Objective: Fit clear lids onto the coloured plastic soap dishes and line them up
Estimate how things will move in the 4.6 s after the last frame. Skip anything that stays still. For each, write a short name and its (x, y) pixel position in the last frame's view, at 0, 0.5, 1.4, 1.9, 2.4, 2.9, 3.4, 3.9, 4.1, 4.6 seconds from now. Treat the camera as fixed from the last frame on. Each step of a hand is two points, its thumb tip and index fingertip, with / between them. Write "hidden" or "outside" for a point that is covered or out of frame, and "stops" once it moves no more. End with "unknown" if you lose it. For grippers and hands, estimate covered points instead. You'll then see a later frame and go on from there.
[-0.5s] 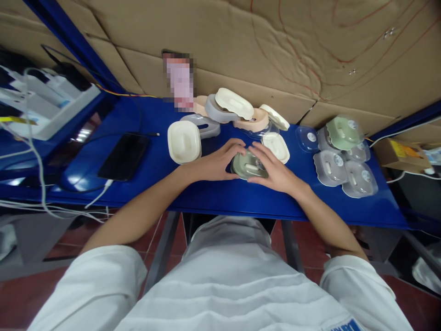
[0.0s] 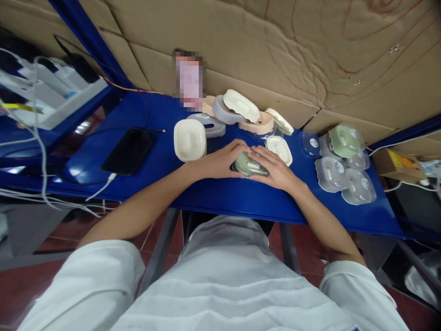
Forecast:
green soap dish: (250, 165) (253, 165) (308, 130) (308, 133) (307, 135) (307, 138) (310, 141) stops
clear lid with sticker: (252, 163) (255, 163) (313, 128) (312, 130) (311, 132) (309, 135) (311, 138) stops
cream soap dish base: (278, 150) (278, 150) (278, 150) (278, 150) (278, 150) (278, 150) (259, 159) (254, 168) (253, 166) (255, 172)
peach soap dish: (258, 124) (258, 124) (258, 124) (258, 124) (258, 124) (258, 124) (258, 124) (258, 124) (259, 127) (264, 146)
left hand: (244, 177)/(253, 154) (243, 176)/(251, 157) (243, 170)/(256, 156) (243, 171)/(254, 161) (243, 170)/(252, 162) (243, 171)/(251, 164) (250, 180)/(252, 171) (237, 178)/(237, 174) (240, 179)/(237, 173) (238, 175)/(247, 156)
right hand: (251, 179)/(246, 153) (253, 182)/(250, 159) (306, 133)/(319, 129) unknown

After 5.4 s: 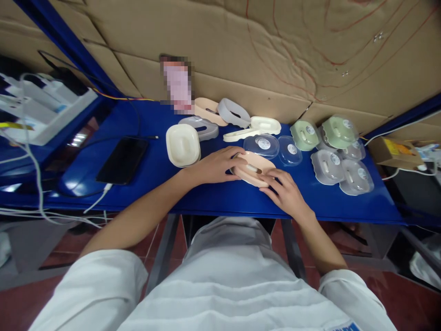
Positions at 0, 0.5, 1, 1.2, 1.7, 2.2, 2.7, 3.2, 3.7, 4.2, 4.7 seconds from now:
clear lid with sticker: (289, 151) (289, 151) (289, 151) (289, 151) (289, 151) (291, 157) (250, 172) (250, 173) (251, 174) (255, 176) (257, 177)
peach soap dish: (254, 168) (247, 165) (245, 167) (241, 169) (240, 172) (243, 173) (245, 177) (245, 178) (247, 178) (251, 181) (254, 181)
left hand: (239, 176)/(246, 166) (234, 176)/(245, 162) (236, 176)/(245, 164) (232, 178)/(240, 163) (232, 182)/(238, 171) (237, 183)/(247, 157) (240, 185)/(253, 155) (238, 183)/(253, 159) (242, 185)/(254, 160) (243, 186)/(258, 164) (244, 188)/(261, 171)
right hand: (263, 190)/(258, 177) (258, 184)/(252, 173) (261, 186)/(254, 174) (258, 186)/(251, 174) (258, 187)/(251, 176) (286, 170)/(301, 158) (264, 191)/(261, 171) (259, 194)/(257, 176) (257, 195)/(259, 171) (259, 194)/(265, 167) (260, 194)/(267, 168)

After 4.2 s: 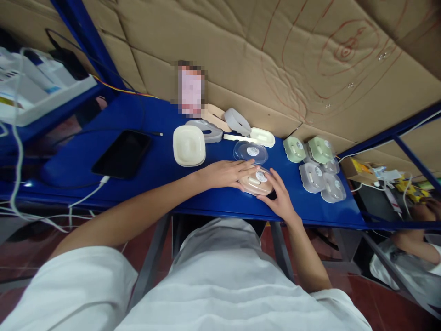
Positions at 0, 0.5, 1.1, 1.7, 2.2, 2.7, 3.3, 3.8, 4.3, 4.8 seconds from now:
clear lid with sticker: (256, 179) (258, 180) (258, 179) (260, 178) (259, 179) (264, 173) (302, 140) stops
peach soap dish: (255, 182) (257, 183) (257, 182) (259, 180) (258, 181) (262, 176) (300, 141) stops
cream soap dish base: (238, 138) (238, 138) (238, 138) (238, 138) (238, 138) (238, 138) (243, 138) (241, 151) (244, 170) (240, 170)
clear lid with sticker: (250, 153) (250, 153) (250, 153) (250, 153) (250, 153) (250, 153) (250, 153) (262, 156) (266, 152) (262, 153)
left hand: (243, 189)/(258, 169) (243, 190)/(261, 176) (246, 190)/(258, 171) (248, 188)/(259, 168) (248, 190)/(259, 173) (249, 184)/(259, 168) (235, 157)/(241, 141) (231, 158)/(232, 158) (216, 136)/(208, 137) (227, 148)/(226, 144)
right hand: (258, 196)/(265, 172) (258, 197)/(267, 173) (260, 197)/(265, 176) (265, 194)/(266, 176) (262, 197)/(267, 179) (267, 191)/(274, 170) (289, 149)/(303, 136) (259, 166)/(253, 156) (245, 184)/(242, 175) (255, 168)/(251, 156)

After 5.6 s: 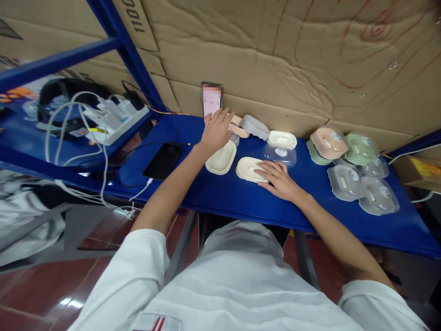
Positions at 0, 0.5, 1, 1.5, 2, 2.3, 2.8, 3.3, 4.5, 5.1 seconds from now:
cream soap dish base: (252, 170) (254, 169) (257, 176) (259, 178) (259, 178) (259, 178) (257, 176) (260, 177) hidden hidden
peach soap dish: (236, 126) (250, 140) (259, 159) (258, 167) (260, 166) (261, 166) (260, 165) (260, 166) (260, 164) (259, 170)
grey soap dish: (256, 127) (256, 127) (256, 127) (256, 127) (256, 127) (256, 127) (256, 127) (256, 127) hidden (272, 153)
left hand: (232, 131)/(235, 117) (245, 146)/(245, 143) (257, 169)/(257, 166) (249, 176)/(252, 171) (249, 176)/(254, 172) (250, 176)/(254, 171) (250, 176)/(255, 171) (250, 175)/(253, 172) (249, 171)/(250, 171) (248, 170)/(251, 169)
right hand: (260, 183)/(254, 171) (263, 179)/(261, 161) (267, 173)/(266, 161) (262, 182)/(258, 171) (263, 181)/(257, 172) (263, 180)/(257, 172) (263, 179)/(256, 172) (270, 166)/(262, 157) unknown

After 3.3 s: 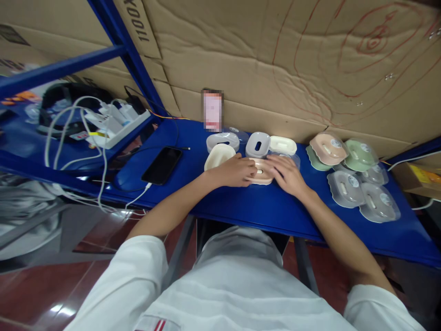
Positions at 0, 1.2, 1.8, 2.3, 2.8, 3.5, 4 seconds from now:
peach soap dish: (260, 171) (258, 169) (258, 175) (250, 170) (250, 168) (242, 165) (237, 163)
grey soap dish: (258, 145) hidden (270, 158) (264, 157) (266, 155) (262, 158) (255, 148)
left hand: (249, 181)/(252, 178) (248, 177)/(249, 176) (248, 175)/(251, 175) (246, 177)/(251, 173) (241, 172)/(242, 171) (239, 175)/(242, 166) (238, 169)/(242, 151)

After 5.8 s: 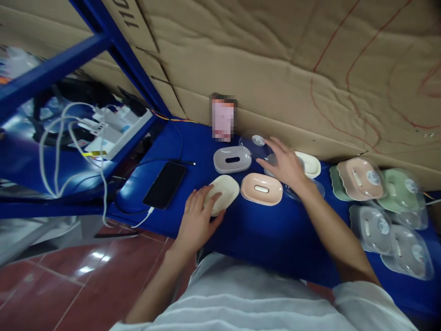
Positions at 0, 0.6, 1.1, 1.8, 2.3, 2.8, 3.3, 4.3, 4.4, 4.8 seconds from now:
peach soap dish: (261, 189) (261, 190) (258, 192) (259, 192) (259, 192) (329, 202) (325, 201) (306, 166) stops
grey soap dish: (273, 164) (273, 164) (273, 164) (273, 164) (273, 164) (273, 164) (277, 169) (274, 191) (273, 190) (297, 187)
cream soap dish base: (309, 165) (309, 165) (309, 165) (309, 165) (309, 165) (309, 165) (301, 166) (290, 195) stops
clear lid with sticker: (307, 190) (307, 190) (307, 190) (307, 190) (307, 190) (307, 190) (289, 198) (270, 220) stops
clear lid with sticker: (256, 146) (264, 186) (258, 189) (259, 188) (258, 189) (339, 202) (334, 202) (306, 163) stops
left hand: (221, 208)/(221, 196) (247, 204)/(254, 185) (244, 201)/(247, 190) (249, 202)/(251, 187) (247, 202)/(249, 189) (255, 209)/(266, 189) (291, 205)/(296, 184) (246, 207)/(252, 196) (246, 203)/(251, 195) (270, 193)/(274, 188)
right hand: (257, 160)/(259, 141) (273, 205)/(271, 187) (264, 208)/(261, 191) (265, 209)/(263, 190) (263, 209)/(260, 192) (328, 219)/(349, 204) (325, 218)/(341, 203) (288, 221)/(285, 202) (286, 226)/(284, 206) (294, 211)/(310, 188)

